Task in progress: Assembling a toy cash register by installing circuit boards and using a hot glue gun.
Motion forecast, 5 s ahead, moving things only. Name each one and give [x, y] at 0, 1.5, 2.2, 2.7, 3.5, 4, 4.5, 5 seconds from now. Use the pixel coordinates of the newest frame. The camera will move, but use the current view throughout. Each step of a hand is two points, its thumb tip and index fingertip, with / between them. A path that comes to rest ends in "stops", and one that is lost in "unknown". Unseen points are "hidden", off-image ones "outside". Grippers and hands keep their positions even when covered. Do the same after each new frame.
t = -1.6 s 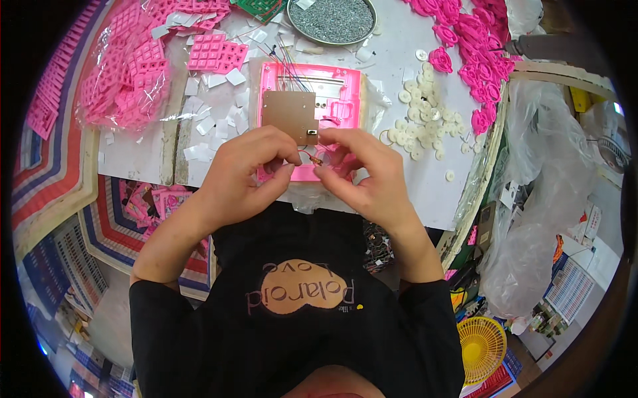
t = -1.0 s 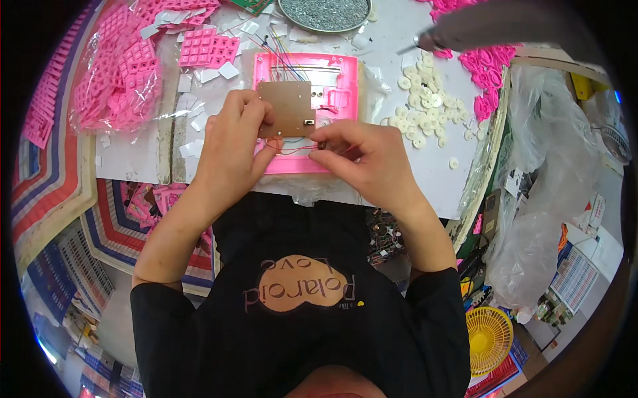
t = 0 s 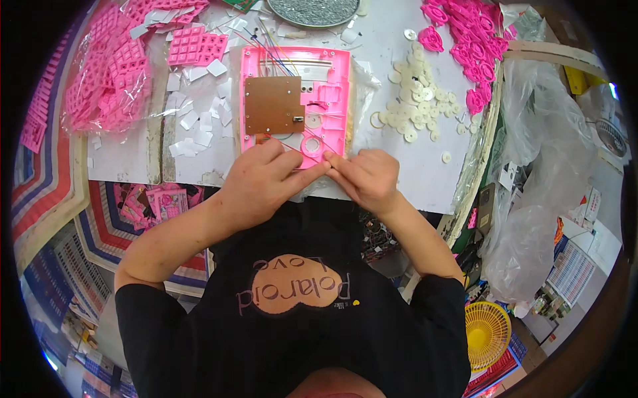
pink plastic toy front panel: [295, 107] [280, 104] [292, 110] stops
brown circuit board with wires: [274, 104] [274, 99] [274, 97] [278, 109] [277, 113] [273, 122] [276, 126] [277, 113]
left hand: [290, 181]/[322, 166] [264, 79]/[257, 78] [284, 58]/[289, 43] [280, 73]/[298, 60] [288, 76]/[287, 71] [296, 83]/[298, 80] [304, 93]/[302, 88] [298, 78]/[297, 72]
right hand: [330, 169]/[328, 153] [303, 72]/[304, 64] [283, 172]/[261, 157] [321, 77]/[310, 57] [317, 121]/[314, 111] [311, 119]/[311, 111] [321, 114]/[327, 111] [324, 98]/[322, 89]

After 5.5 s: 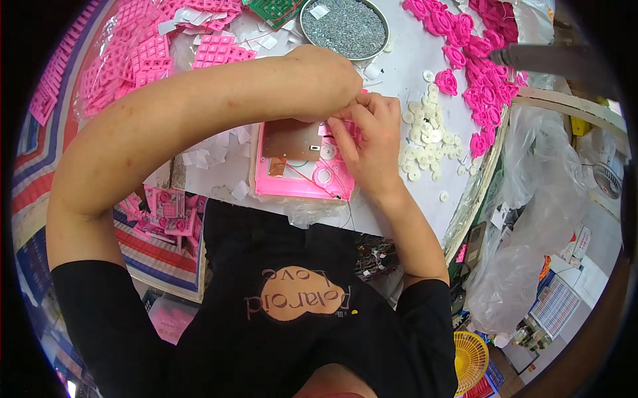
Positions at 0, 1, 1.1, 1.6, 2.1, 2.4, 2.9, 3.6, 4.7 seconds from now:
brown circuit board with wires: [292, 139] [294, 137] [294, 139] [294, 133] [295, 137] [298, 138] [302, 139] [306, 137] [289, 153]
left hand: [323, 107]/[320, 100] [320, 103]/[319, 96] [319, 104]/[319, 97] [307, 53]/[290, 43] [305, 98]/[299, 92] [306, 104]/[301, 100] [297, 121]/[303, 111] [286, 125]/[291, 114] [283, 116]/[285, 106]
right hand: [333, 121]/[338, 116] [334, 144]/[328, 119] [333, 143]/[328, 118] [331, 146]/[330, 119] [324, 111]/[328, 92] [332, 129]/[330, 98] [401, 102]/[399, 74] outside [337, 157]/[339, 119]

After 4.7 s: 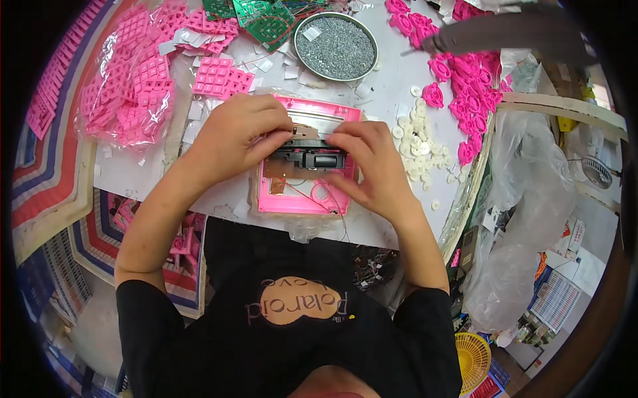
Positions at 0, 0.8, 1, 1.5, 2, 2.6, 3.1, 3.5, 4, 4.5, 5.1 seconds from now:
black plastic roller mechanism: [310, 156] [309, 145] [311, 147] [298, 152] [289, 155] [294, 155] [311, 150] [311, 150] [330, 147] [325, 147] [308, 152]
gray electric screwdriver: [508, 33] [508, 33] [508, 33] [508, 33] [508, 33] [508, 33] [508, 33] [517, 75] [505, 192] [494, 212] [458, 170]
left hand: [282, 136]/[283, 127] [281, 139]/[287, 129] [283, 141]/[288, 132] [281, 152]/[288, 141] [295, 140]/[290, 135] [299, 140]/[291, 136] [319, 57]/[310, 59] [336, 51]/[326, 50] [317, 170]/[319, 161] [307, 181]/[313, 157] [295, 173]/[296, 140]
right hand: [332, 173]/[334, 137] [328, 162]/[330, 132] [326, 159]/[328, 131] [317, 163]/[311, 145] [319, 166]/[309, 146] [323, 171]/[322, 153] [464, 210]/[493, 180] [501, 71]/[480, 24] [462, 202]/[488, 113] [407, 233]/[435, 157] [346, 151]/[370, 92]

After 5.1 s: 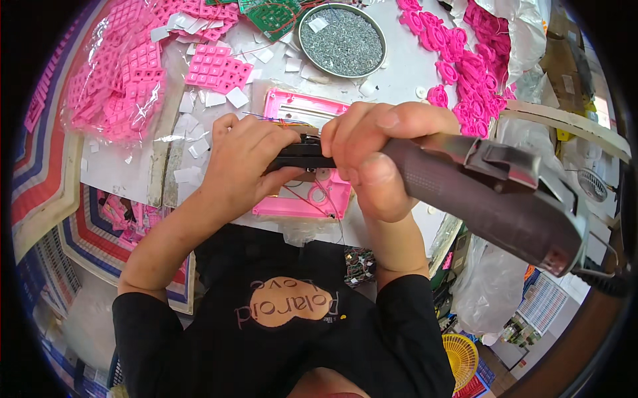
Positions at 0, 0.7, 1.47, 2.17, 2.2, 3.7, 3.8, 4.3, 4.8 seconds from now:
black plastic roller mechanism: [307, 152] [298, 154] [315, 156] [322, 112] [321, 113] [342, 119] stops
gray electric screwdriver: [469, 189] [440, 237] [573, 89] [573, 89] [573, 89] [525, 86] [524, 101] [514, 184] [510, 160]
left hand: [292, 174]/[294, 139] [297, 175]/[299, 142] [296, 174]/[298, 143] [281, 158]/[282, 106] [281, 157]/[286, 107] [354, 48]/[344, 43] [353, 88]/[344, 80] [335, 161]/[336, 154] [334, 138]/[339, 123]
right hand: [358, 167]/[391, 103] [305, 196]/[348, 158] [331, 182]/[333, 123] [339, 92]/[348, 102] [339, 94]/[351, 100] [460, 66]/[463, 28] [461, 83]/[479, 31] [450, 190]/[488, 73] [417, 122]/[462, 62]

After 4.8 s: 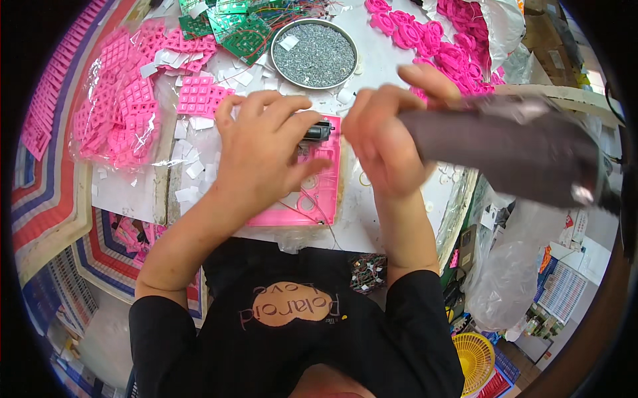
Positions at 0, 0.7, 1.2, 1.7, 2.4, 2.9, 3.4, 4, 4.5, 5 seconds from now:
pink plastic toy front panel: [311, 179] [300, 176] [140, 281] hidden hidden hidden hidden hidden hidden hidden
black plastic roller mechanism: [317, 130] [312, 132] [126, 252] hidden hidden hidden hidden hidden hidden hidden
gray electric screwdriver: [493, 144] [395, 58] [433, 14] stops
dark pink plastic knob: hidden hidden [421, 103] [305, 174] [306, 179] stops
pink plastic toy front panel: hidden hidden hidden hidden hidden hidden [137, 74] [283, 164] [273, 210] [294, 204]
printed Hello Kitty faceplate: hidden hidden hidden hidden hidden hidden [481, 214] [507, 256] [272, 214] [285, 213]
left hand: [314, 148]/[314, 133] [303, 142]/[309, 117] [122, 273]/[118, 242] [294, 239]/[304, 198] [52, 103]/[38, 118] [48, 113]/[47, 113] [74, 141]/[89, 109] [221, 195]/[237, 176] [204, 193]/[256, 181] [236, 230]/[238, 179]
right hand: [368, 120]/[400, 52] [323, 85]/[322, 60] [424, 97]/[421, 92] [317, 169]/[320, 164] [330, 177]/[329, 165] [370, 185]/[373, 173] [489, 207]/[497, 208] [501, 266]/[506, 259] [300, 218]/[291, 212] [321, 261]/[322, 196]

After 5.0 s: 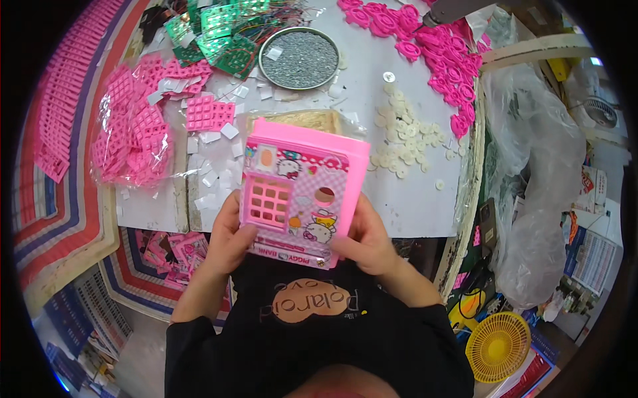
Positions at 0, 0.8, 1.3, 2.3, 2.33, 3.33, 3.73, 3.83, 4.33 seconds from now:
pink plastic toy front panel: [301, 194] [268, 188] [253, 184] [261, 165] [261, 162] [295, 163] stops
printed Hello Kitty faceplate: [294, 204] [251, 197] [252, 197] [262, 180] [262, 177] hidden hidden hidden hidden
left hand: [251, 224]/[249, 181] [269, 188]/[202, 123] [183, 154]/[206, 140] [198, 152]/[210, 132] [196, 153]/[206, 133] [294, 216]/[299, 181] [292, 206]/[302, 177] [296, 199]/[302, 175] [311, 208]/[305, 207]
right hand: [331, 244]/[326, 184] [288, 239]/[282, 190] [294, 226]/[289, 171] [307, 208]/[300, 185] [306, 202]/[300, 183] [324, 182]/[321, 150] [383, 124]/[383, 110] [374, 130]/[370, 118] [320, 199]/[319, 187]

